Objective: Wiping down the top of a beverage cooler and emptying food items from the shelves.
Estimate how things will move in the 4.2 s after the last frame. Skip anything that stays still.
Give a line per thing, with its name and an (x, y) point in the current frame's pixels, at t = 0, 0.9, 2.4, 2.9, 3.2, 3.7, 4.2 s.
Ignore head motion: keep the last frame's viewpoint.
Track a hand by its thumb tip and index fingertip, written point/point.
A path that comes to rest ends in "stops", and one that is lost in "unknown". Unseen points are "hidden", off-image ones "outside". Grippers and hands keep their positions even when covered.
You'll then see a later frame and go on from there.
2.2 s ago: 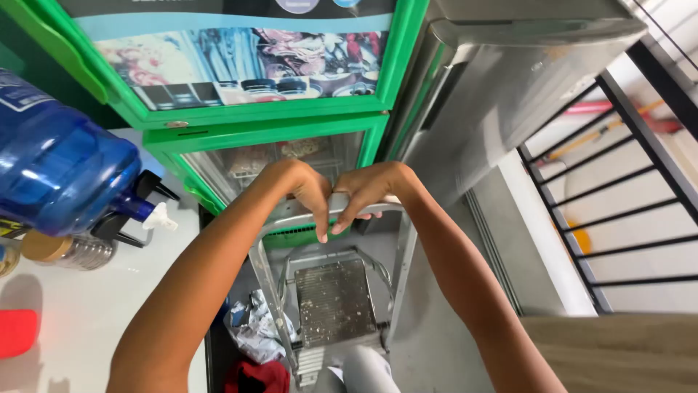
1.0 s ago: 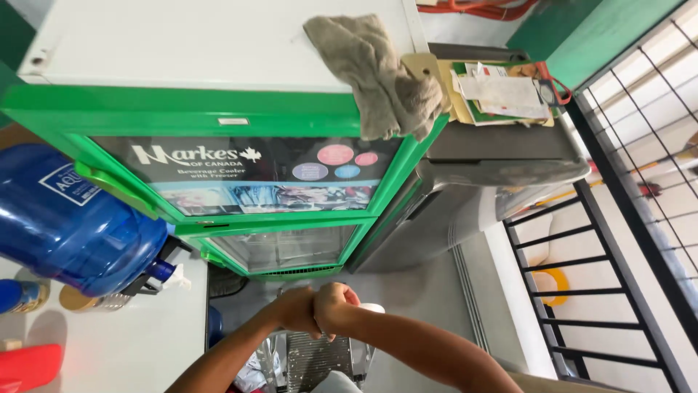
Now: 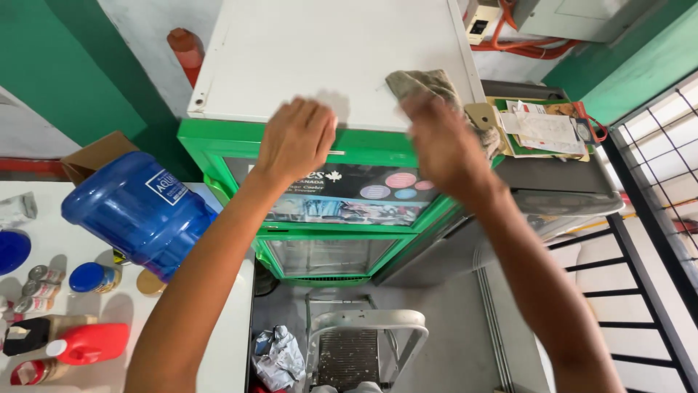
grey-beige cleaning rag: (434, 98) (274, 66) (263, 9) outside outside outside outside
left hand: (334, 120)/(327, 122) (295, 104)/(270, 67) (283, 43)/(256, 9) (286, 42)/(258, 22) (291, 40)/(261, 19) (285, 36)/(256, 16) (295, 45)/(266, 24)
right hand: (418, 137)/(406, 116) (269, 78)/(244, 58) (272, 37)/(255, 20) outside outside outside outside

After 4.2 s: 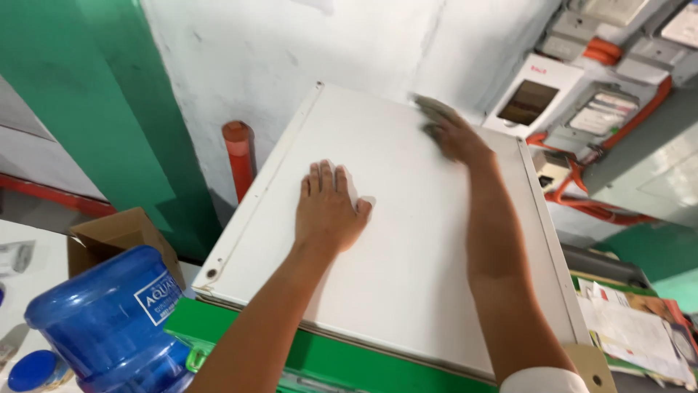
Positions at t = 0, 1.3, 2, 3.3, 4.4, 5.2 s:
grey-beige cleaning rag: (442, 122) (516, 178) (546, 271) (498, 314) (465, 299) (272, 222)
left hand: (362, 199)/(335, 165) (361, 207)/(340, 171) (364, 200)/(342, 165) (353, 202)/(356, 178) (516, 327)/(512, 279) (274, 204)/(279, 175)
right hand: (431, 134)/(426, 127) (507, 183)/(509, 171) (546, 297)/(536, 277) (466, 336)/(502, 300) (552, 363)/(564, 344) (513, 325)/(515, 319)

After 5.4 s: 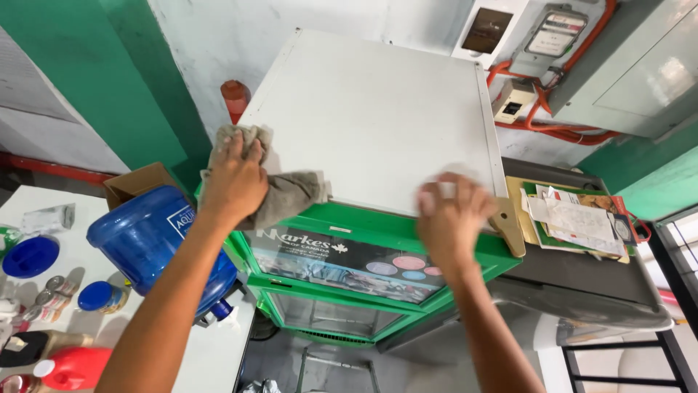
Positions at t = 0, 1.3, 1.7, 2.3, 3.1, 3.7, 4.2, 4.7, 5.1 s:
grey-beige cleaning rag: (264, 183) (311, 109) (316, 94) (340, 174) (358, 121) (389, 100) (348, 67) (445, 87) (442, 80)
left hand: (261, 168)/(255, 140) (315, 85)/(315, 67) (313, 77)/(312, 60) (364, 157)/(372, 138) (374, 113)/(382, 103) (323, 108)/(327, 86) (313, 92)/(309, 69) (307, 97)/(308, 83) (321, 89)/(318, 87)
right hand: (425, 194)/(427, 194) (349, 192)/(337, 160) (371, 162)/(368, 137) (386, 146)/(387, 130) (385, 130)/(393, 105) (366, 105)/(387, 87) (344, 82)/(343, 71) (438, 94)/(445, 94) (429, 73)/(444, 69)

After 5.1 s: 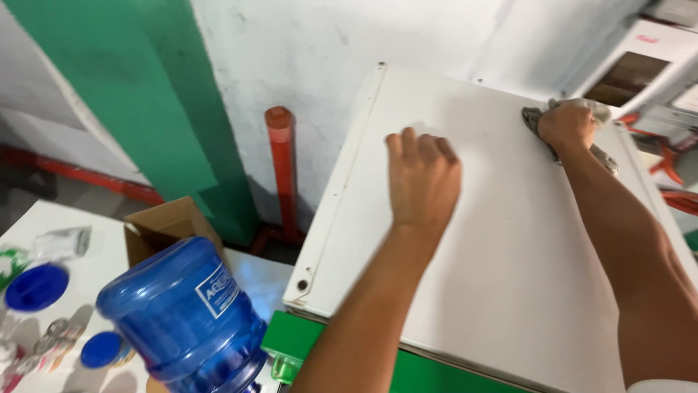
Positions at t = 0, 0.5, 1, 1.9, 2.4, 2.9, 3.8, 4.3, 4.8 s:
grey-beige cleaning rag: (567, 126) (410, 77) (381, 72) (324, 203) (663, 388) (567, 200) (656, 177) (489, 313) (454, 129)
left hand: (435, 155)/(430, 150) (425, 166)/(415, 166) (415, 170)/(403, 156) (413, 115)/(418, 96) (393, 142)/(400, 135) (408, 156)/(416, 156) (405, 159)/(413, 172) (445, 172)/(453, 173) (424, 155)/(429, 158)
right hand: (551, 116)/(572, 112) (402, 73)/(398, 56) (369, 76)/(373, 71) (381, 199)/(373, 170) outside/(671, 359) (576, 206)/(542, 173) (651, 175)/(662, 177) (499, 342)/(480, 304) (443, 130)/(437, 108)

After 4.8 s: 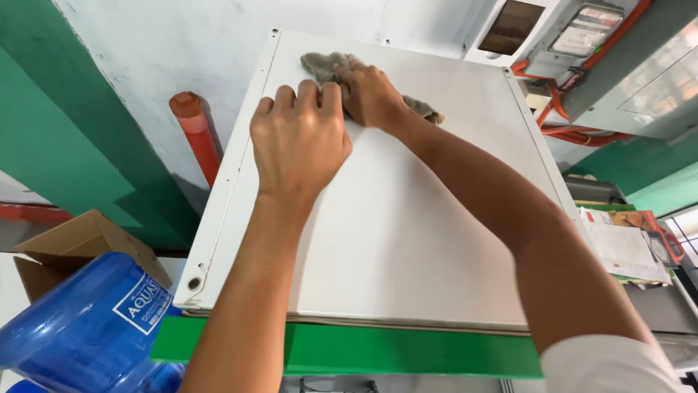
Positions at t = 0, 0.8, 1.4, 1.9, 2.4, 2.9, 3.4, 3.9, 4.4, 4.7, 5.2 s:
grey-beige cleaning rag: (354, 85) (422, 278) (560, 317) (256, 280) (472, 309) (535, 318) (285, 314) (327, 354) (208, 321) (323, 336) (546, 342)
left hand: (317, 103)/(322, 105) (295, 100)/(299, 96) (412, 324)/(416, 327) outside outside (570, 337)/(589, 295) (284, 315)/(301, 284) (350, 337)/(365, 302) (217, 315)/(221, 284) (370, 324)/(386, 288) (645, 347)/(629, 320)
right hand: (343, 87)/(334, 66) (422, 289)/(408, 248) (551, 332)/(559, 311) (265, 337)/(251, 297) (472, 325)/(477, 298) (571, 316)/(560, 303) (443, 381)/(431, 329) (394, 355)/(396, 333) (412, 359)/(424, 327) (464, 314)/(466, 301) outside

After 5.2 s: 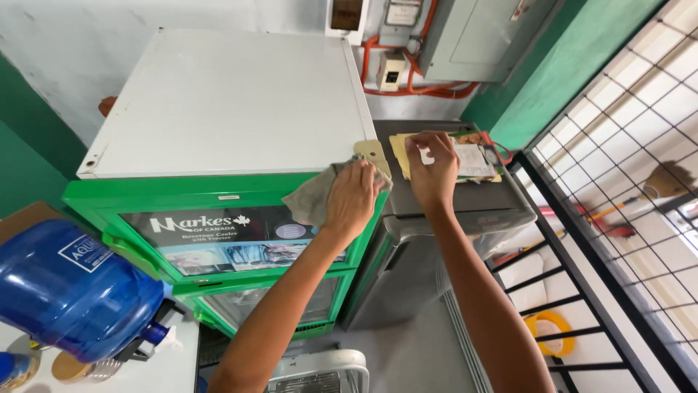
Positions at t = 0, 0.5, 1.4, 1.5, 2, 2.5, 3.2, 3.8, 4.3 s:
grey-beige cleaning rag: (325, 194) (352, 183) (309, 187) (286, 188) (105, 203) (99, 200) (134, 218) (124, 215) (122, 215)
left hand: (382, 183)/(372, 169) (395, 145)/(391, 137) (340, 157)/(346, 136) (308, 158)/(315, 139) (90, 164)/(95, 143) (99, 172)/(98, 150) (160, 186)/(161, 183) (151, 181)/(158, 187) (147, 180)/(157, 188)
right hand: (409, 143)/(410, 142) (407, 154)/(408, 149) (340, 162)/(344, 152) (321, 170)/(320, 160) (232, 213)/(228, 188) (236, 212)/(234, 181) (229, 189)/(241, 174) (242, 177)/(251, 174) (241, 186)/(245, 183)

